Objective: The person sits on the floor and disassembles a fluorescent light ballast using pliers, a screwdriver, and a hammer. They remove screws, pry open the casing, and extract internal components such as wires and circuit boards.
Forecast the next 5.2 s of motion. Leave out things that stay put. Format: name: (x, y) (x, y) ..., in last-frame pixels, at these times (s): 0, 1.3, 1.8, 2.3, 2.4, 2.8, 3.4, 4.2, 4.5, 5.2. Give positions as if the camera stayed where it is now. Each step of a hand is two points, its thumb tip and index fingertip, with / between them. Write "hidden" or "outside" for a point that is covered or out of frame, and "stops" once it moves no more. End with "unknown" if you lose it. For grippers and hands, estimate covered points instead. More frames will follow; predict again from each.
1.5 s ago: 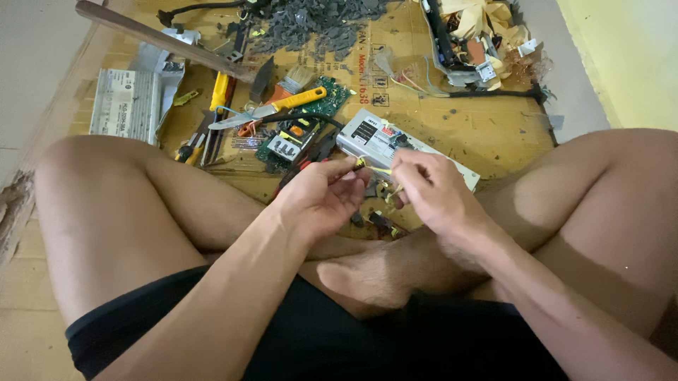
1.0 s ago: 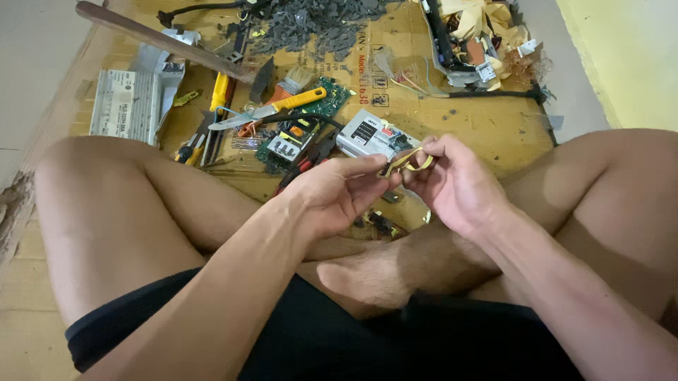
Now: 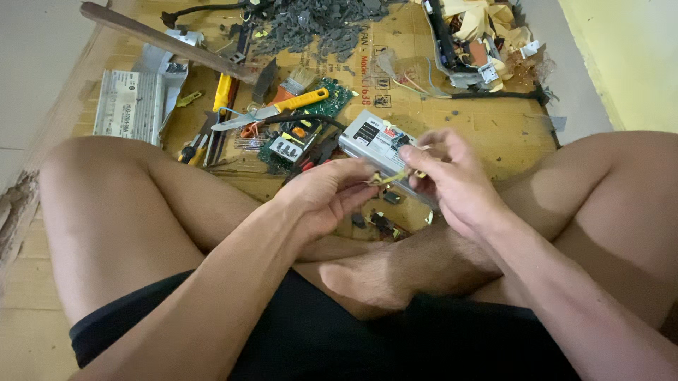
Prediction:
small transformer with yellow tape: (376, 179) (375, 177) (345, 175) (346, 176) (347, 179) (333, 194) (334, 190) (333, 192) (333, 191) (384, 159)
strip of yellow tape: (400, 175) (398, 199) (429, 142) (421, 137) (422, 136) (426, 135) (431, 133) (429, 113) (445, 121) (477, 79)
left hand: (375, 163)/(369, 160) (375, 166)/(370, 167) (345, 174)/(343, 171) (350, 187)/(352, 165) (348, 189)/(350, 168) (337, 190)/(336, 175) (330, 182)/(330, 180) (328, 184)/(329, 181) (329, 182)/(329, 178) (325, 174)/(307, 169)
right hand: (401, 153)/(416, 148) (387, 182)/(392, 185) (430, 136)/(432, 127) (441, 135)/(442, 128) (433, 140)/(441, 123) (440, 132)/(433, 123) (441, 142)/(426, 131) (451, 130)/(443, 120) (463, 130)/(446, 117) (393, 155)/(385, 152)

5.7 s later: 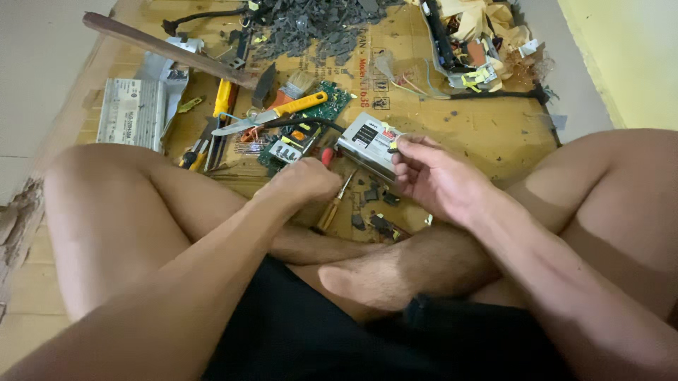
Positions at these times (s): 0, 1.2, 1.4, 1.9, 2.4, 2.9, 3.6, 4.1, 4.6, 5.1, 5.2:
small transformer with yellow tape: (393, 147) (402, 149) (384, 151) (380, 164) (367, 184) (369, 171) (367, 179) (375, 173) (379, 165) (376, 172) (376, 172)
red and black pliers: (325, 158) (345, 168) (333, 169) (324, 175) (308, 188) (320, 181) (319, 182) (322, 181) (329, 182) stops
left hand: (332, 164)/(314, 172) (334, 200)/(336, 162) (318, 198)/(332, 152) (329, 201)/(327, 142) (306, 211)/(327, 157) (322, 203)/(318, 175) (315, 208)/(324, 158) (317, 204)/(321, 163) (327, 208)/(327, 177) (327, 210)/(326, 184) (325, 213)/(326, 187)
right hand: (400, 144)/(400, 143) (411, 153)/(396, 153) (398, 146)/(384, 156) (381, 165)/(370, 175) (371, 181)/(364, 192) (373, 165)/(362, 177) (373, 176)/(363, 184) (376, 170)/(377, 173) (385, 163)/(381, 164) (383, 169)/(378, 171) (386, 167)/(381, 169)

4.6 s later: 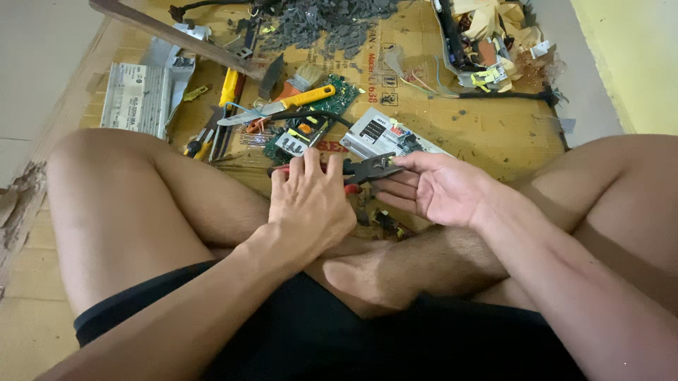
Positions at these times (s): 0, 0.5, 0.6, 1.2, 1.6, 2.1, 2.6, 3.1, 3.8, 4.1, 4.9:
small transformer with yellow tape: (388, 161) (384, 168) (384, 169) (385, 166) (383, 167) (386, 167) (381, 177) (385, 174) (378, 173) (379, 170) (379, 166)
left hand: (334, 202)/(334, 171) (333, 204)/(333, 178) (332, 207)/(333, 182) (338, 206)/(336, 174) (335, 204)/(335, 186) (331, 201)/(333, 177) (322, 207)/(335, 171) (331, 201)/(335, 185) (328, 207)/(331, 181) (331, 215)/(332, 181) (333, 195)/(336, 168)
right hand: (394, 159)/(389, 160) (392, 165)/(385, 167) (394, 163)/(389, 166) (390, 162)/(385, 165) (387, 160)/(382, 164) (389, 157)/(382, 166) (384, 168)/(389, 167) (387, 169)/(394, 165) (370, 170)/(370, 175) (376, 170)/(373, 173) (376, 167)/(371, 177)

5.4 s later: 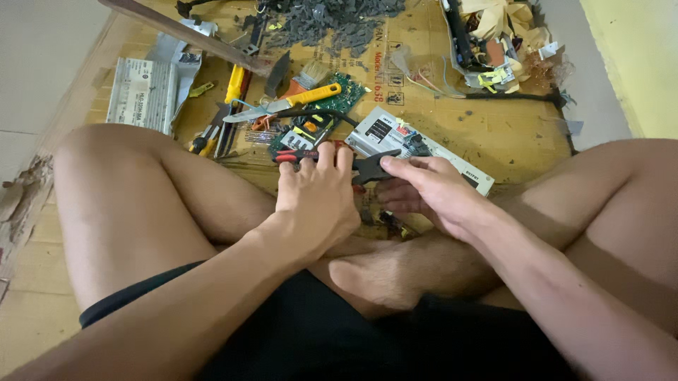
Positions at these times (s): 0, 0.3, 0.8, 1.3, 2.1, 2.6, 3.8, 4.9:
small transformer with yellow tape: (382, 164) (388, 167) (403, 155) (389, 172) (386, 172) (388, 173) (384, 169) hidden
red and black pliers: (357, 171) (356, 177) (356, 175) (360, 176) (360, 174) (362, 174) (364, 172) (373, 142)
left hand: (334, 198)/(338, 169) (340, 197)/(339, 174) (348, 200)/(338, 182) (339, 202)/(339, 170) (343, 199)/(339, 164) (340, 197)/(342, 163) (350, 195)/(341, 160) (383, 172)/(375, 176)
right hand: (382, 161)/(381, 173) (391, 158)/(383, 168) (413, 161)/(408, 146) (395, 171)/(403, 161) (387, 168)/(390, 167) (388, 171)/(383, 172) (390, 161)/(378, 168) (318, 210)/(350, 156)

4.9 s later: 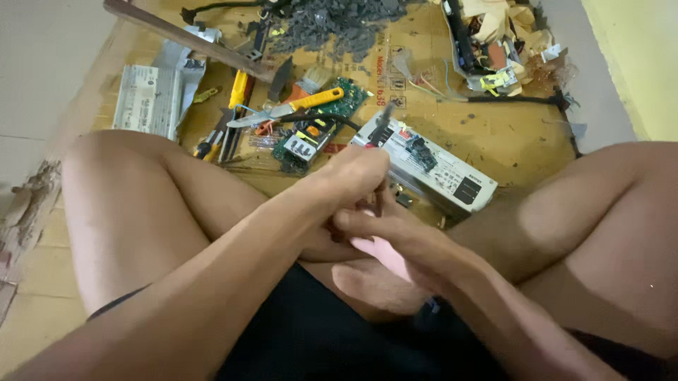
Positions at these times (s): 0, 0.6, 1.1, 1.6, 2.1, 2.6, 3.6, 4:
small transformer with yellow tape: hidden hidden hidden hidden hidden (400, 160) (403, 146) (402, 144)
red and black pliers: (372, 146) (374, 153) (348, 141) (366, 141) (363, 146) (372, 166) (301, 180) (303, 177)
left hand: (381, 176)/(374, 180) (393, 165)/(388, 169) (365, 164)/(365, 168) (382, 176)/(373, 175) (378, 169)/(367, 174) (355, 179)/(358, 151) (344, 203)/(339, 191) (352, 215)/(341, 203)
right hand: (316, 215)/(349, 161) (343, 228)/(340, 207) (307, 207)/(326, 166) (327, 220)/(337, 203) (327, 216)/(338, 188) (401, 152)/(396, 158) (400, 154)/(395, 143) (399, 152)/(395, 142)

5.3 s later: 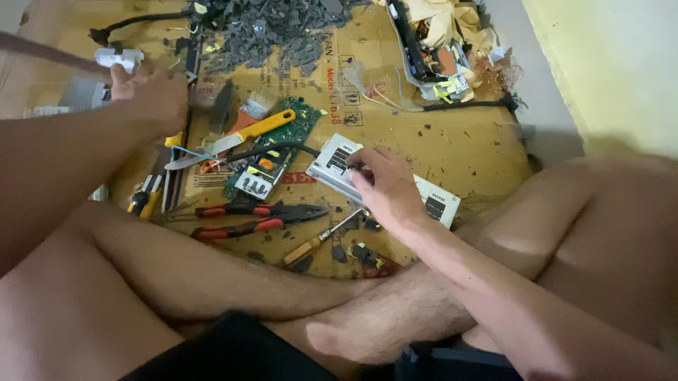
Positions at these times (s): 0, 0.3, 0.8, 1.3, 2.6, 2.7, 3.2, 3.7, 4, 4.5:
small transformer with yellow tape: (358, 169) (362, 166) (368, 162) (356, 165) (374, 168) (374, 170) (365, 170) (367, 172) (366, 178) (375, 176)
wooden-handled hammer: (122, 76) (151, 110) (306, 181) (303, 209) (305, 224) (305, 225) (300, 218) (302, 217) (302, 220) (305, 212)
left hand: (168, 114)/(177, 94) (176, 133)/(164, 125) (305, 180)/(289, 178) (318, 203)/(296, 198) (317, 213)/(301, 211) (318, 218)/(304, 213) (311, 212)/(297, 205) (317, 210)/(297, 207) (316, 210)/(298, 203) (316, 206)/(300, 199)
right hand: (347, 174)/(346, 165) (355, 177)/(355, 165) (369, 172)/(373, 150) (358, 179)/(357, 163) (355, 178)/(367, 174) (355, 174)/(368, 168) (354, 181)/(364, 168) (344, 182)/(346, 173) (353, 180)/(361, 174) (366, 187)/(367, 165)

